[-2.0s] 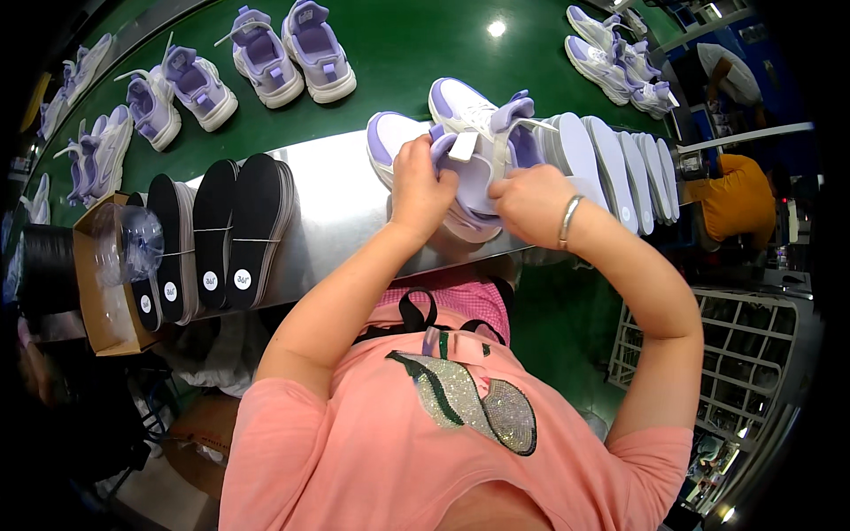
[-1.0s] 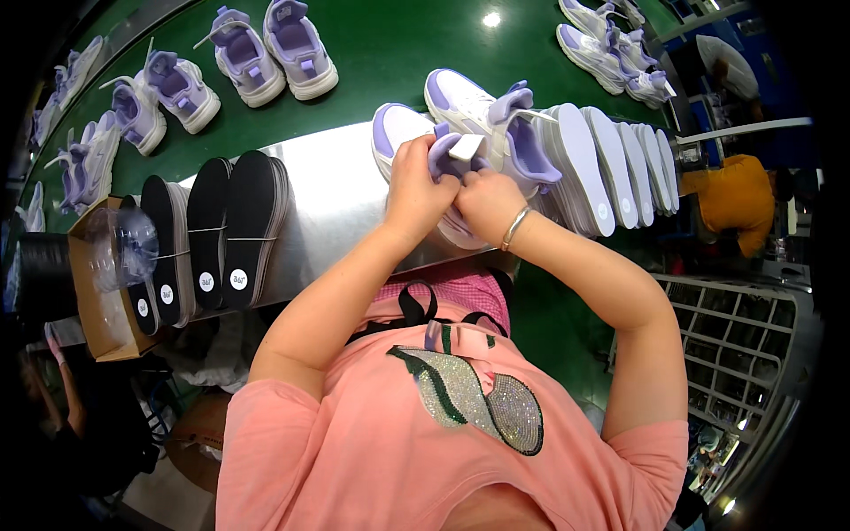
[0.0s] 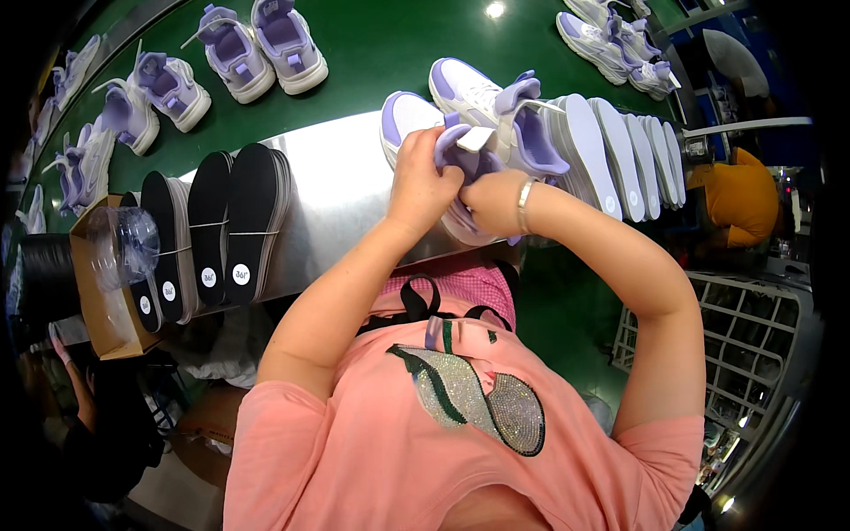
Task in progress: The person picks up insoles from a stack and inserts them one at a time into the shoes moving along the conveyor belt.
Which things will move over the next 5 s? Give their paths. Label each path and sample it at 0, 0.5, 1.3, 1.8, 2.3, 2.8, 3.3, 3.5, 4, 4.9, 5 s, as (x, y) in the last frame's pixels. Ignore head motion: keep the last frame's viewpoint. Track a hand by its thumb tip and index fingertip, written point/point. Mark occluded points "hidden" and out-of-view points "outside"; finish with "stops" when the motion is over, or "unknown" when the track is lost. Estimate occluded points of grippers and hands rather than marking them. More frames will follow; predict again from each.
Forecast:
white and purple sneaker: (441, 166) (441, 164) (399, 150) (385, 131) stops
white and purple sneaker: (495, 117) (495, 117) (500, 116) (494, 140) (489, 152) (487, 155) (490, 164) stops
pale lavender insole: hidden hidden (409, 171) (391, 149) stops
pale lavender insole: hidden hidden hidden (625, 148) (633, 136) (530, 209) (524, 177) (508, 169) (510, 171) stops
left hand: (448, 170)/(442, 131) (449, 143)/(443, 135) (381, 125)/(384, 102) (502, 156)/(495, 90) (487, 117)/(472, 91) (488, 135)/(481, 108) (490, 136)/(479, 115) stops
right hand: (477, 225)/(480, 211) (473, 233)/(461, 187) (521, 184)/(523, 163) (564, 171)/(567, 157) (629, 159)/(641, 162) (512, 197)/(518, 194) (539, 213)/(546, 208) (508, 197)/(511, 195) (507, 202)/(508, 201) (527, 225)/(522, 216) (526, 225)/(521, 215)

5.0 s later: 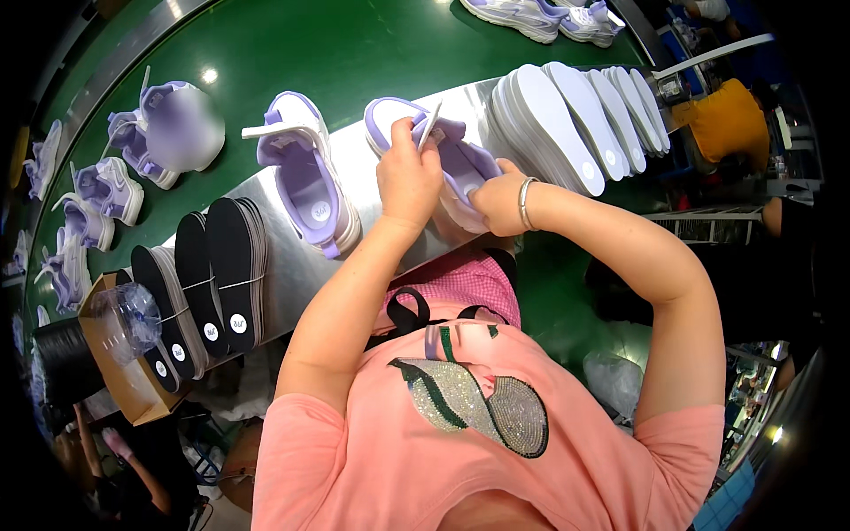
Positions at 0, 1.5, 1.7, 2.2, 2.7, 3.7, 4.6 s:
white and purple sneaker: (308, 175) (308, 175) (308, 175) (308, 175) (298, 157) (225, 85) (225, 85)
white and purple sneaker: (438, 165) (427, 176) (430, 182) (439, 174) (366, 144) (280, 56) (280, 56)
white and purple sneaker: (511, 15) (511, 15) (511, 15) (511, 15) (511, 15) (511, 15) outside
pale lavender insole: (464, 173) (448, 198) (451, 201) (458, 191) hidden hidden hidden
left hand: (428, 142)/(412, 124) (407, 174)/(390, 157) (411, 182)/(391, 166) (429, 143)/(410, 135) (378, 188)/(306, 142) (391, 170)/(382, 146) (403, 162)/(393, 143)
right hand: (490, 222)/(485, 211) (491, 209)/(467, 179) (510, 211)/(495, 191) (490, 236)/(487, 230) (391, 215)/(396, 212) (542, 42)/(540, 19) (461, 9)/(472, 0)

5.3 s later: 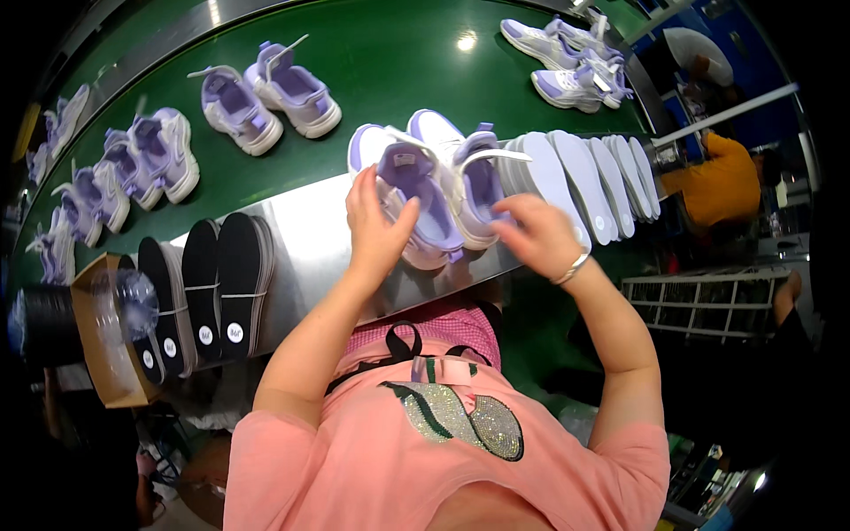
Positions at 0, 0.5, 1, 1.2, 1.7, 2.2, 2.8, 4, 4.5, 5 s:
white and purple sneaker: (406, 196) (409, 199) (408, 207) (407, 208) (410, 207) (415, 208) (419, 206) (415, 208) (422, 204) (372, 187)
pale lavender insole: (582, 183) (565, 169) (436, 218) (433, 218) (435, 216) hidden hidden (437, 218) (442, 222) (404, 213)
left hand: (412, 201)/(372, 166) (408, 162)/(399, 157) (413, 192)/(404, 171) (414, 193)/(406, 172) (417, 195)/(411, 172) (419, 200)/(411, 178) (422, 197)/(414, 174) (417, 179)/(411, 178) (420, 194)/(411, 175) (354, 170)/(321, 133)
right hand: (497, 228)/(500, 210) (563, 195)/(578, 189) (459, 234)/(463, 230) (443, 238)/(452, 226) (459, 238)/(455, 232) (438, 236)/(439, 234) (447, 243)/(434, 221) (453, 264)/(442, 234) (456, 264)/(450, 251) (505, 230)/(506, 213)

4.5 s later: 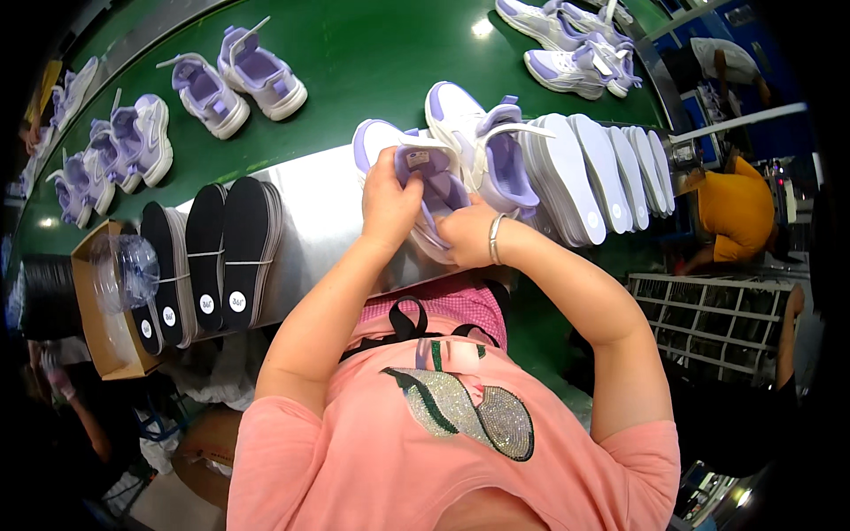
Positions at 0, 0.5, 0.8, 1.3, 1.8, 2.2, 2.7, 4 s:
white and purple sneaker: (414, 186) (359, 166) stops
white and purple sneaker: (481, 146) (479, 156) (440, 180) (448, 181) (449, 180) (455, 182) stops
pale lavender insole: (436, 206) (392, 195) (360, 189) stops
pale lavender insole: hidden (607, 169) (607, 169) (603, 167) (601, 163) (616, 149) (490, 206) hidden
left hand: (415, 173)/(407, 153) (339, 147)/(300, 109) (456, 170)/(448, 118) (447, 143)/(441, 134) (444, 143)/(439, 134) (450, 147)/(444, 134) (457, 165)/(448, 148) (461, 163)/(448, 147)
right hand: (451, 251)/(447, 236) (506, 216)/(509, 198) (518, 213)/(525, 189) (607, 178)/(620, 176) (596, 175)/(612, 168) (620, 147)/(615, 158) (491, 214)/(499, 209) (478, 213)/(478, 202)

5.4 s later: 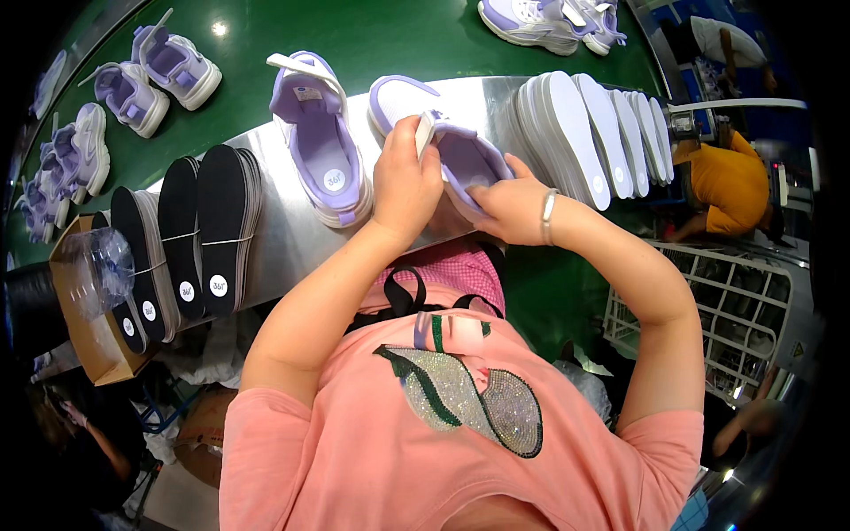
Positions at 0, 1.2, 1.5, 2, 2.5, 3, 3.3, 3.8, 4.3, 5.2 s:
white and purple sneaker: (320, 139) (320, 139) (320, 139) (320, 139) (320, 139) (314, 126) (279, 60) (234, 34) stops
white and purple sneaker: (441, 149) (443, 147) (444, 149) (443, 148) (445, 146) (385, 121) (351, 57) (305, 0) stops
white and purple sneaker: (529, 23) (529, 23) (529, 23) (529, 23) (529, 23) (529, 23) (529, 23) (502, 27) outside (442, 138)
white and purple sneaker: outside outside outside outside outside outside outside outside outside (523, 84)
left hand: (430, 146)/(421, 121) (441, 131)/(435, 110) (438, 130)/(425, 112) (441, 124)/(430, 107) (453, 121)/(431, 105) (392, 153)/(342, 159) (318, 58)/(295, 68) (408, 153)/(399, 124) (414, 158)/(413, 140) (433, 127)/(426, 102)
right hand: (486, 211)/(481, 200) (460, 179)/(466, 177) (489, 155)/(481, 152) (497, 209)/(489, 205) (500, 210)/(487, 197) (388, 218)/(396, 189) (456, 141)/(452, 109) (556, 21)/(560, 8) outside (496, 149)/(504, 148)

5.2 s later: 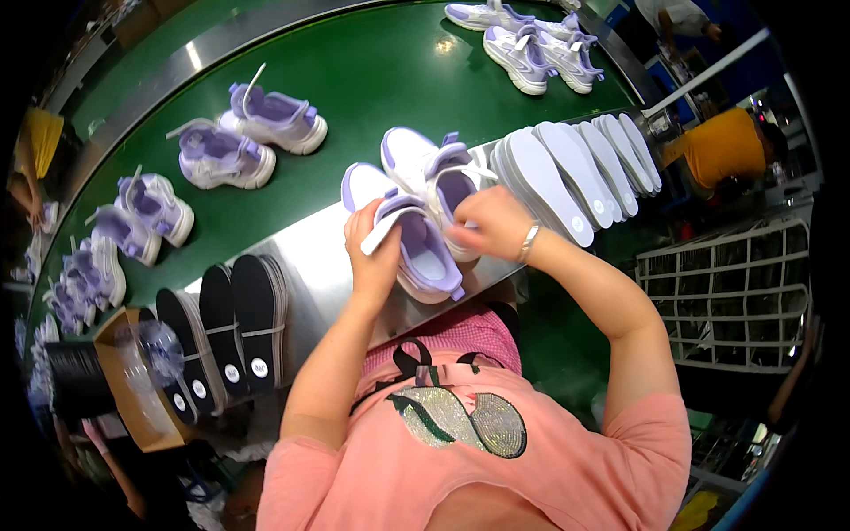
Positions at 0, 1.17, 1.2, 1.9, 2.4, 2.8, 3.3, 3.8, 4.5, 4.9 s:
white and purple sneaker: (402, 235) (422, 236) (418, 234) (413, 236) (421, 236) (420, 235) (422, 235) (420, 235) (335, 235) (325, 224)
white and purple sneaker: (434, 183) (447, 182) (447, 182) (447, 182) (447, 182) (447, 182) (447, 182) (447, 182) (454, 184) (433, 214)
pale lavender insole: (579, 170) (446, 238) (441, 235) (431, 242) (437, 246) (441, 248) (447, 251) (442, 255) hidden hidden
left hand: (397, 225)/(386, 203) (423, 224)/(415, 211) (424, 222)/(416, 209) (413, 231)/(407, 212) (415, 232)/(410, 214) (416, 231)/(408, 212) (420, 233)/(411, 212) (414, 237)/(414, 217) (319, 208)/(281, 188) (387, 265)/(379, 248)
right hand: (453, 233)/(465, 227) (458, 254)/(465, 250) (449, 248)/(456, 243) (444, 265)/(444, 258) (443, 274)/(434, 265) (438, 268)/(423, 252) (466, 294)/(459, 272) (468, 304)/(465, 281) (498, 226)/(499, 208) (503, 236)/(506, 214)

